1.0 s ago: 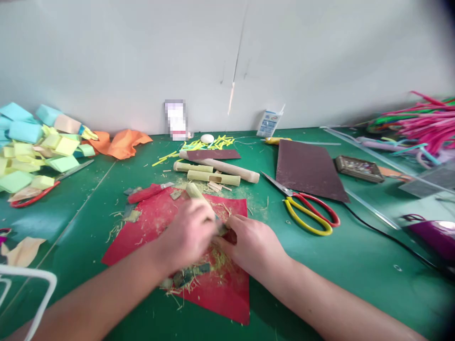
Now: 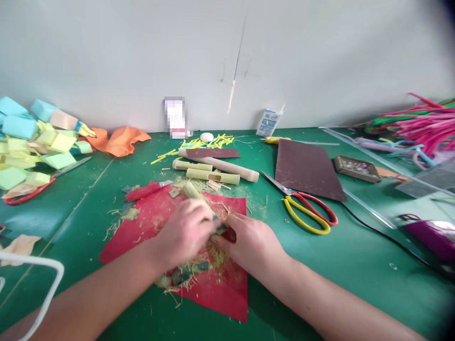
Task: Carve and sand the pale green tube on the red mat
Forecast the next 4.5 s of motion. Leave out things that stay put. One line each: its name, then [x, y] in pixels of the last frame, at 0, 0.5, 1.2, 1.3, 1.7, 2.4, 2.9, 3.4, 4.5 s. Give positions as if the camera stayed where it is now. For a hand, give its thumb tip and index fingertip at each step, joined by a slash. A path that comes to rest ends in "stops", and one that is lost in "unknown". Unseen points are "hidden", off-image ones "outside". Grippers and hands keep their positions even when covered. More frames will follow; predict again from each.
small dark sandpaper piece: [218, 225] [209, 218] [224, 232] [202, 201] [210, 210] [214, 219] [194, 196] [195, 193] [217, 220]
left hand: [209, 213]/[212, 213] [208, 211]/[209, 213] [210, 218]/[214, 218] [207, 209]/[208, 211] [210, 215]/[212, 217] [204, 212]/[207, 213] [194, 200]/[197, 200] [194, 198]/[199, 196] [207, 216]/[215, 214]
right hand: [221, 234]/[231, 237] [221, 235]/[232, 238] [222, 236]/[231, 237] [220, 236]/[231, 237] [219, 238]/[231, 236] [219, 238]/[231, 234] [219, 237]/[230, 234] [219, 232]/[223, 222] [221, 232]/[228, 231]

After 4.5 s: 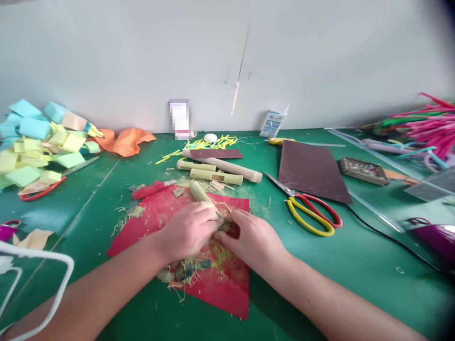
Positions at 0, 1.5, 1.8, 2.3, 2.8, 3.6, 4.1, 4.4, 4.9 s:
pale green bamboo tube: [209, 204] [208, 205] [207, 207] [210, 209] [202, 206] [204, 211] [209, 216] [210, 216] [207, 212]
small dark sandpaper piece: [220, 219] [223, 226] [193, 188] hidden hidden [186, 193] [199, 197] [201, 198] [195, 192]
left hand: [210, 215]/[218, 213] [214, 224]/[223, 221] [189, 191]/[196, 187] [173, 181]/[180, 178] [168, 180]/[174, 176] [184, 190]/[190, 189] [197, 201]/[202, 203] stops
right hand: [223, 231]/[231, 230] [223, 235]/[234, 235] [226, 216]/[236, 216] [203, 193]/[195, 198] [208, 198]/[203, 198] [212, 225]/[221, 228] [217, 232]/[223, 232] stops

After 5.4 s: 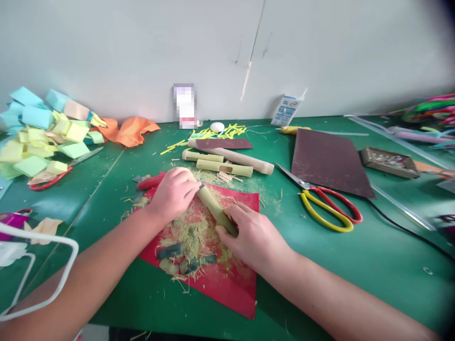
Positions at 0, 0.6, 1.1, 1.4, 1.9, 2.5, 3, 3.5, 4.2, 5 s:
small dark sandpaper piece: [200, 186] [215, 211] [216, 212] [210, 200] [208, 198] [202, 187] [200, 186] [204, 188] [214, 198] [208, 190]
right hand: [224, 228]/[231, 229] [224, 228]/[231, 229] [225, 226]/[231, 229] [225, 228]/[232, 230] [226, 229]/[230, 229] [229, 224]/[233, 224] [227, 223]/[230, 224] [228, 221]/[231, 223] stops

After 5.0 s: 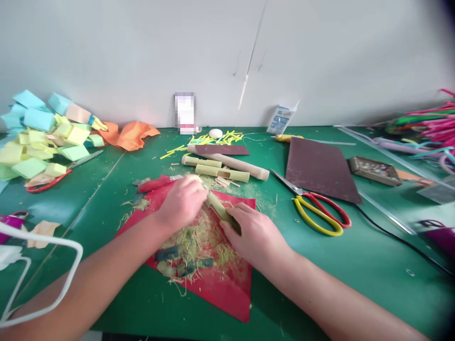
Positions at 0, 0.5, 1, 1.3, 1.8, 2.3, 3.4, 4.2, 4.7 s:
small dark sandpaper piece: [207, 193] [209, 194] [207, 191] [209, 196] [205, 191] [202, 191] [217, 210] [223, 217] [223, 216]
left hand: [207, 199]/[211, 200] [211, 204]/[216, 205] [211, 201]/[214, 205] [210, 202]/[214, 205] [209, 201]/[212, 205] [201, 191]/[204, 193] [213, 207]/[219, 207] [217, 213]/[223, 213] [217, 212]/[223, 213]
right hand: [226, 221]/[227, 223] [228, 220]/[228, 224] [227, 224]/[229, 225] [226, 225]/[229, 225] [225, 227]/[229, 227] [225, 226]/[229, 225] [227, 223]/[230, 228] [230, 227]/[233, 231] [229, 227]/[233, 231]

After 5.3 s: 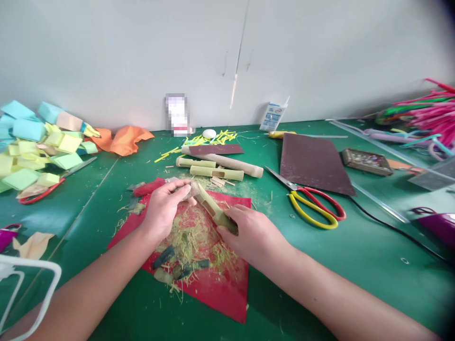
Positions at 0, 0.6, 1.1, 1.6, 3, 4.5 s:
small dark sandpaper piece: [191, 190] [188, 194] [192, 196] [195, 192] [208, 204] [210, 212]
left hand: [190, 185]/[192, 184] [193, 195]/[198, 187] [195, 195]/[198, 195] [196, 192]/[198, 191] [211, 208]/[213, 213] [210, 208]/[211, 215]

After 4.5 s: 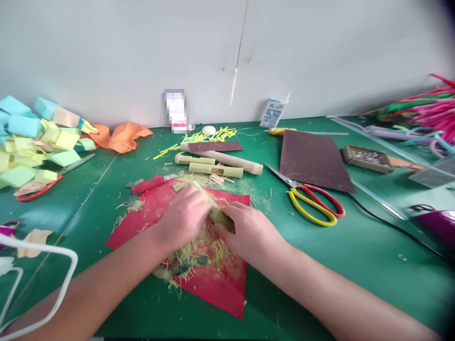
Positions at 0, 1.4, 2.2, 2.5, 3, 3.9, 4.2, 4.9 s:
small dark sandpaper piece: [209, 209] [200, 197] [190, 183] [193, 187] [191, 187] [187, 190] [190, 187] [190, 187]
left hand: [209, 205]/[210, 212] [200, 193]/[201, 196] [196, 189]/[196, 194] [199, 192]/[198, 196] [193, 187]/[193, 191] [188, 186]/[187, 193] [190, 187]/[192, 188] [190, 185]/[190, 187]

